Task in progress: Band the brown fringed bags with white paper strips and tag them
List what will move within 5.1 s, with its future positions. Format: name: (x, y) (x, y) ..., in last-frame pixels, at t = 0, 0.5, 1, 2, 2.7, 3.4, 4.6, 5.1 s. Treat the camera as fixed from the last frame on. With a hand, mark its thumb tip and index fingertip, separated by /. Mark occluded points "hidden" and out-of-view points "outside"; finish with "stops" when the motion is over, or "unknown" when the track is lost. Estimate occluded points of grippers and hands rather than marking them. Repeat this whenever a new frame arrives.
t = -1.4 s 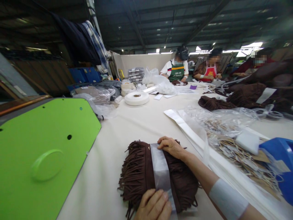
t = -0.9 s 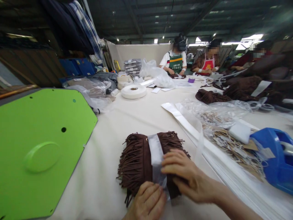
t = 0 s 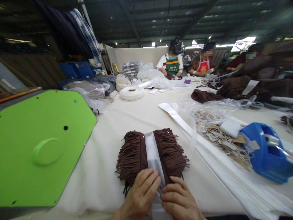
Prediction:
white paper band strip: (154, 162) (156, 164) (156, 166) (156, 168) (156, 165) (154, 154) hidden hidden
left hand: (153, 191)/(161, 180) (152, 195)/(162, 185) (159, 189)/(163, 185) (158, 189)/(162, 181) (158, 204)/(163, 186) (154, 193)/(160, 183) unknown
right hand: (164, 203)/(158, 208) (169, 208)/(161, 204) (180, 217)/(172, 209) outside (173, 219)/(166, 219) (159, 168)/(158, 175) (292, 151)/(290, 159) outside

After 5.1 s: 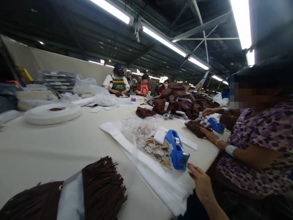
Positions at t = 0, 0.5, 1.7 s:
white paper band strip: hidden (74, 219) (62, 216)
right hand: (189, 165)/(187, 166) (164, 194)/(162, 190) outside

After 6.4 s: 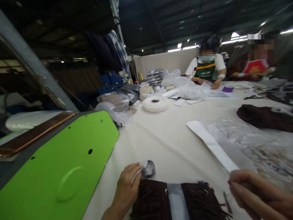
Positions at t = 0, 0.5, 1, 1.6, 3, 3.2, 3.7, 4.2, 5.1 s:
brown fringed bag: (176, 202) (151, 191) (145, 191) (151, 192) (147, 190) (147, 191) (144, 192) (146, 194) (145, 195)

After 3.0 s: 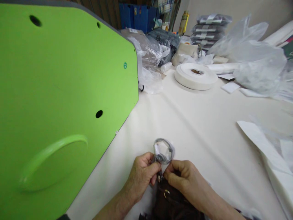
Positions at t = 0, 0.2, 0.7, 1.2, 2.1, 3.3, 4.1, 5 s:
brown fringed bag: (176, 205) (175, 205) (170, 203) (169, 202) (166, 201) (155, 207) (162, 212) (166, 217)
hang tag with white string: hidden (206, 183) (202, 181) (201, 181) (199, 182) (186, 176) (189, 179) (182, 169)
left hand: (161, 164)/(160, 167) (162, 164)/(160, 167) (144, 181)/(151, 174) (150, 182)/(155, 190) (148, 183)/(153, 189) (138, 186)/(145, 191) (132, 177)/(137, 174) (149, 183)/(150, 184)
right hand: (166, 176)/(169, 182) (163, 174)/(167, 181) (160, 176)/(163, 182) (159, 177)/(162, 182) (157, 174)/(161, 183) (158, 186)/(149, 192) (154, 176)/(153, 189) (155, 170)/(156, 184)

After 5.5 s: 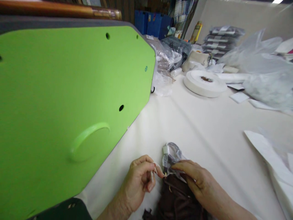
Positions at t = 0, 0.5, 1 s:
hang tag with white string: (181, 175) (174, 169) (177, 170)
left hand: (155, 166)/(152, 171) (152, 161)/(155, 161) (155, 165)/(157, 162)
right hand: (185, 174)/(169, 169) (183, 173)/(167, 158) (190, 176)/(173, 168)

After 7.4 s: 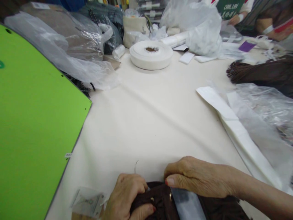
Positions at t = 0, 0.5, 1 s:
brown fringed bag: (185, 207) outside outside
white paper band strip: (189, 206) outside outside
left hand: (149, 202)/(146, 199) (163, 200)/(156, 184) (184, 191)/(166, 187)
right hand: (166, 182)/(171, 188) (180, 190)/(187, 189) (182, 170)/(187, 166)

